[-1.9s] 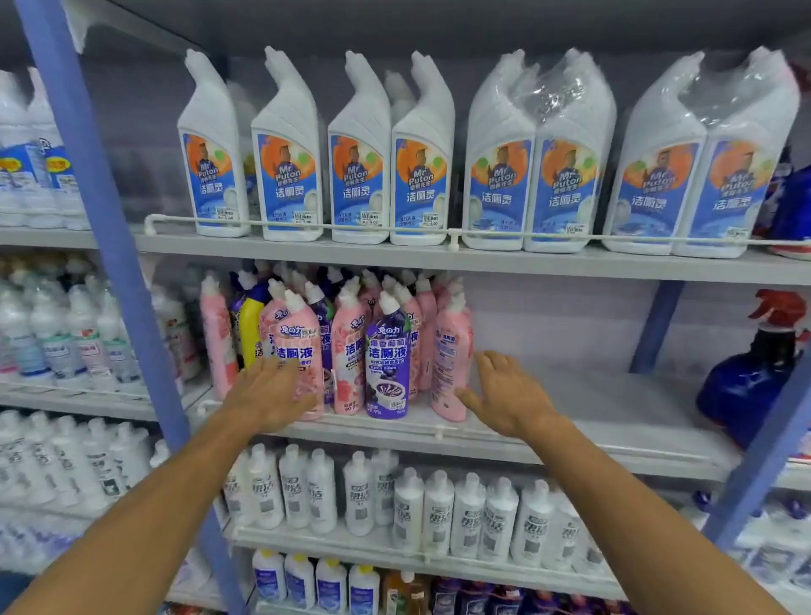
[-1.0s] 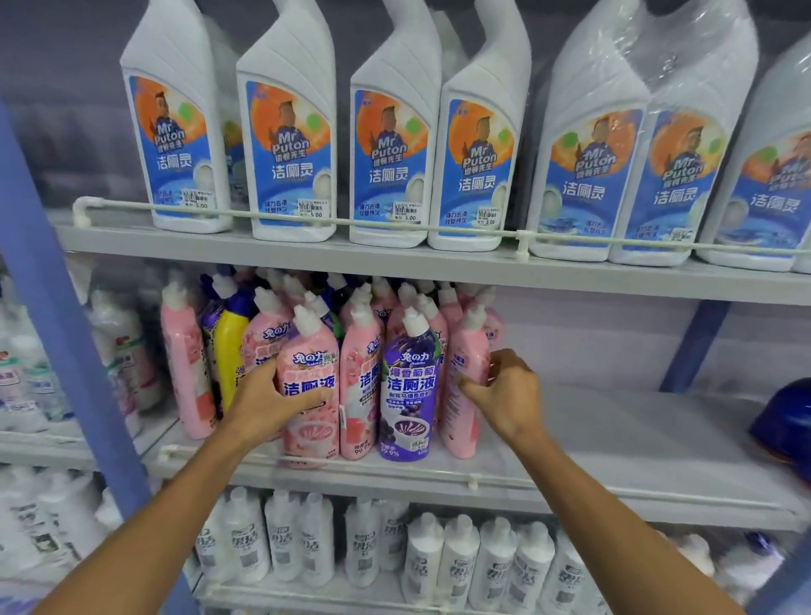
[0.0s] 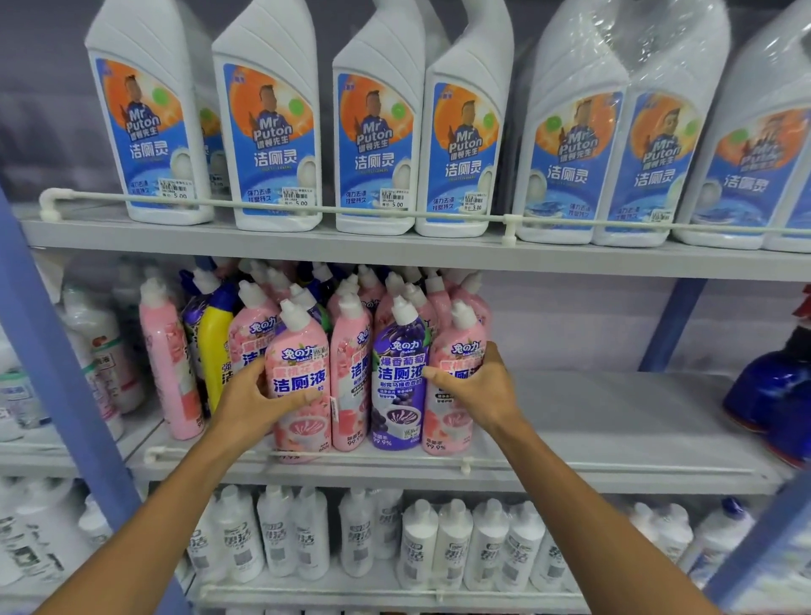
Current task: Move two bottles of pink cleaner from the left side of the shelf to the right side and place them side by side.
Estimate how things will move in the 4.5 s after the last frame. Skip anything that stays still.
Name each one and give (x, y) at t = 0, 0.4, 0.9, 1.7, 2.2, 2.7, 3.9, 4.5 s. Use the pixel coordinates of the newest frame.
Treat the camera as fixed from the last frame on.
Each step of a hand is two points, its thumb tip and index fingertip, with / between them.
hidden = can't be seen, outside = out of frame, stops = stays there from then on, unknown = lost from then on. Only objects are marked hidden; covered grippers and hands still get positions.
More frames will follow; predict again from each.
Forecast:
pink cleaner bottle: (299, 384) (299, 356) (467, 368) (647, 373) (619, 351) (593, 337) stops
pink cleaner bottle: (454, 383) (465, 378) (543, 373) (714, 375) (671, 354) (643, 337) stops
left hand: (315, 399)/(299, 370) (319, 373)/(299, 337) (488, 386)/(464, 344) (665, 388)/(640, 359) (633, 378)/(611, 355) (599, 357)/(583, 336) (583, 362)/(565, 368) (522, 409)/(511, 408)
right hand: (423, 371)/(463, 351) (434, 362)/(477, 346) (515, 356)/(554, 341) (699, 366)/(716, 351) (667, 371)/(675, 353) (643, 348)/(648, 333) (714, 359)/(676, 364) (657, 414)/(617, 410)

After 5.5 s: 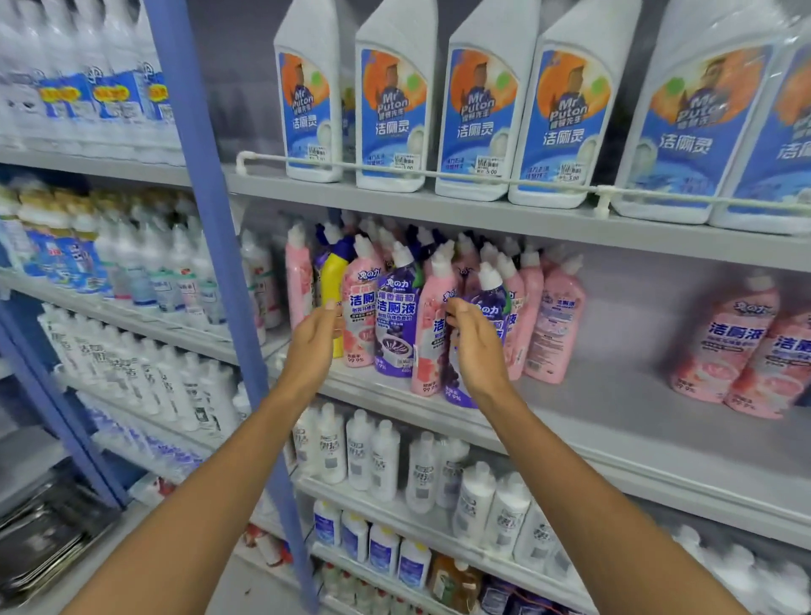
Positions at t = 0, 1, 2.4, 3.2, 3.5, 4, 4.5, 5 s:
pink cleaner bottle: (362, 307) (356, 302) (484, 346) (723, 388) (717, 384) (751, 377) (752, 369) (742, 355)
pink cleaner bottle: (435, 323) (437, 317) (570, 371) (800, 407) (801, 406) outside outside (803, 372)
left hand: (331, 301)/(348, 309) (364, 303)/(353, 288) (484, 363)/(481, 321) (726, 402)/(721, 368) (721, 399)/(706, 363) (772, 405)/(731, 368) (751, 397)/(734, 368) (735, 384)/(725, 356)
right hand: (459, 303)/(439, 304) (403, 346)/(437, 336) (502, 386)/(568, 381) (748, 423)/outside (771, 420)/outside outside outside (805, 392)/outside

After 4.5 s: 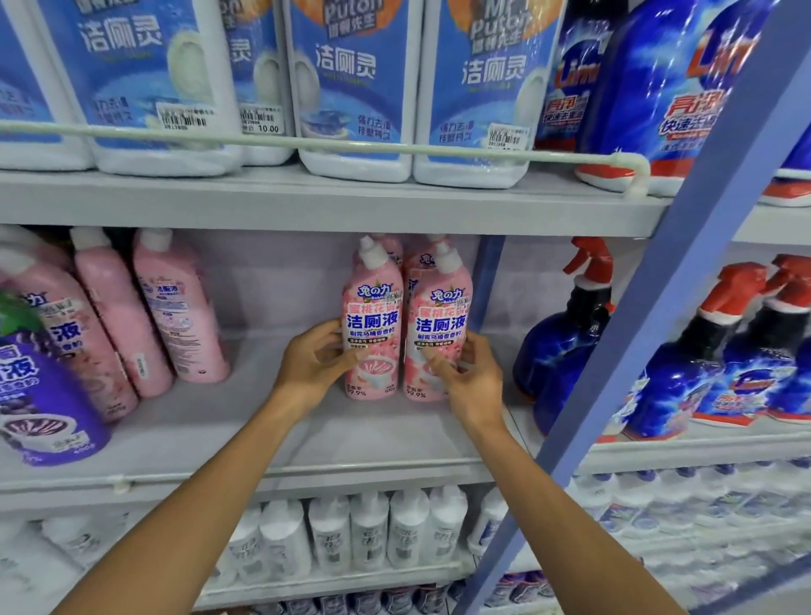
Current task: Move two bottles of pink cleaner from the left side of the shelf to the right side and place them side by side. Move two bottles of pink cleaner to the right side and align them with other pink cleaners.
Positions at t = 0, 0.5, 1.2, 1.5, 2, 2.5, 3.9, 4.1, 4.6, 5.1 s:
pink cleaner bottle: (373, 323) (379, 306) (377, 301) (377, 300) (382, 290) stops
pink cleaner bottle: (437, 327) (433, 309) (429, 305) stops
left hand: (367, 355)/(359, 326) (372, 339)/(363, 311) (378, 329)/(369, 310) (375, 327)/(366, 308) (307, 315)/(312, 325) (82, 413)/(126, 413) outside outside outside outside
right hand: (429, 357)/(451, 343) (423, 332)/(442, 316) (424, 330)/(441, 313) (423, 327)/(440, 308) (464, 333)/(447, 342) (345, 383)/(350, 369) outside outside outside outside

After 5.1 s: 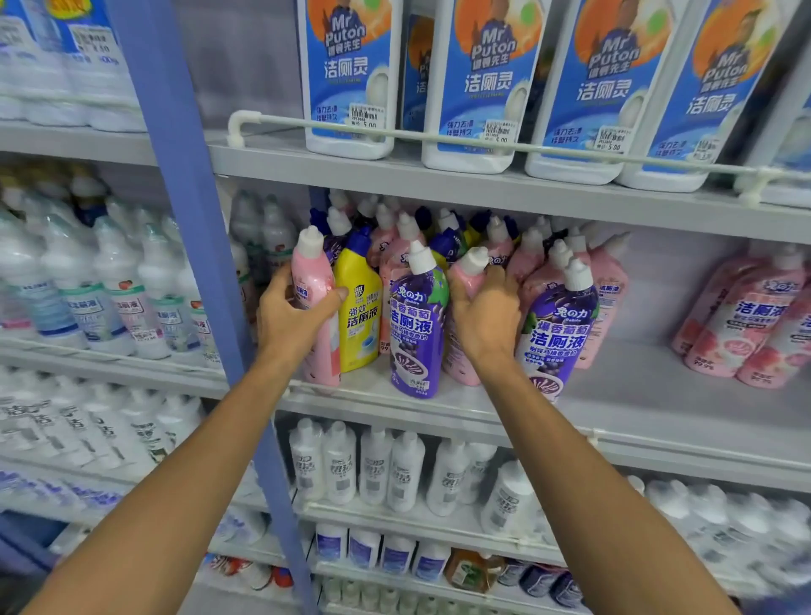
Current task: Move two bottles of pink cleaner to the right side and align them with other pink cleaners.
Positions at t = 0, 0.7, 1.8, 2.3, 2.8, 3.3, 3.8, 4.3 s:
pink cleaner bottle: (317, 308) (313, 303) (735, 357) (809, 356) (801, 357) (798, 353) (800, 350) (784, 338)
pink cleaner bottle: (466, 317) (478, 330) (804, 366) outside outside outside outside outside
left hand: (344, 292)/(313, 266) (352, 299)/(310, 258) (777, 359)/(718, 306) outside/(787, 309) outside/(769, 330) (786, 365)/(778, 328) (787, 373)/(763, 341) (777, 362)/(754, 335)
right hand: (454, 269)/(483, 278) (475, 290)/(498, 296) outside outside outside outside outside outside

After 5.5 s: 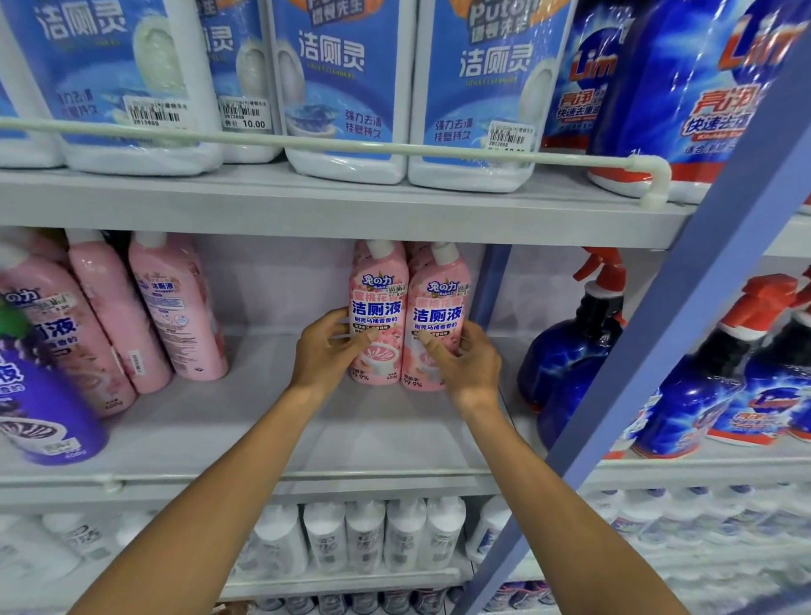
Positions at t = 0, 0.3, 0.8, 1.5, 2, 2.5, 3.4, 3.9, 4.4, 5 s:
pink cleaner bottle: (70, 332) (70, 332) (70, 332) (70, 332) (70, 332) (37, 335) (111, 353) (248, 347) (373, 340) (372, 332)
pink cleaner bottle: (179, 306) (179, 306) (179, 306) (179, 306) (179, 306) (176, 308) (202, 346) (330, 351) (447, 346) (436, 337)
left hand: (379, 330)/(368, 313) (374, 334)/(366, 319) (237, 350)/(257, 355) outside (9, 330)/(31, 312) (11, 337)/outside (115, 385)/(96, 344) (247, 379)/(233, 342) (381, 363)/(364, 331) (375, 372)/(352, 345)
right hand: (420, 336)/(440, 328) (423, 335)/(437, 327) (457, 354)/(441, 355) (165, 365)/(154, 372) (183, 280)/(183, 293) (159, 298)/(191, 286) (170, 392)/(209, 336) (275, 380)/(340, 350) (412, 369)/(465, 348) (414, 370)/(451, 358)

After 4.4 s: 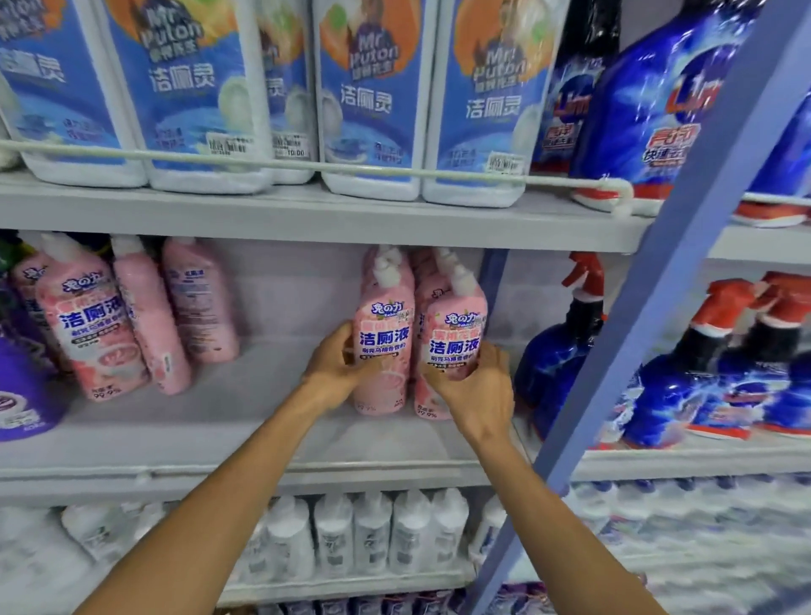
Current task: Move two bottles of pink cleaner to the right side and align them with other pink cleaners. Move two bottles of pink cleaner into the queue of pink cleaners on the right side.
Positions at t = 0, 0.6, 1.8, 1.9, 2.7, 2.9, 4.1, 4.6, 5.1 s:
pink cleaner bottle: (91, 321) (91, 321) (91, 321) (91, 321) (91, 321) (91, 321) (85, 366) (113, 368) (182, 364)
pink cleaner bottle: (200, 298) (200, 298) (200, 298) (200, 298) (200, 298) (200, 298) (186, 352) (175, 361) (243, 371)
left hand: (391, 362)/(374, 334) (385, 372)/(363, 347) (307, 352)/(314, 354) (262, 355)/(282, 366) outside/(49, 344) (9, 312)/(44, 321) (90, 384)/(71, 362) (122, 399)/(111, 364) (199, 393)/(186, 356)
right hand: (419, 366)/(467, 349) (421, 368)/(453, 358) (477, 375)/(462, 383) (481, 381)/(469, 379) (241, 315)/(226, 323) (205, 280)/(188, 299) (172, 351)/(218, 341) (172, 328)/(195, 319) (201, 375)/(267, 332)

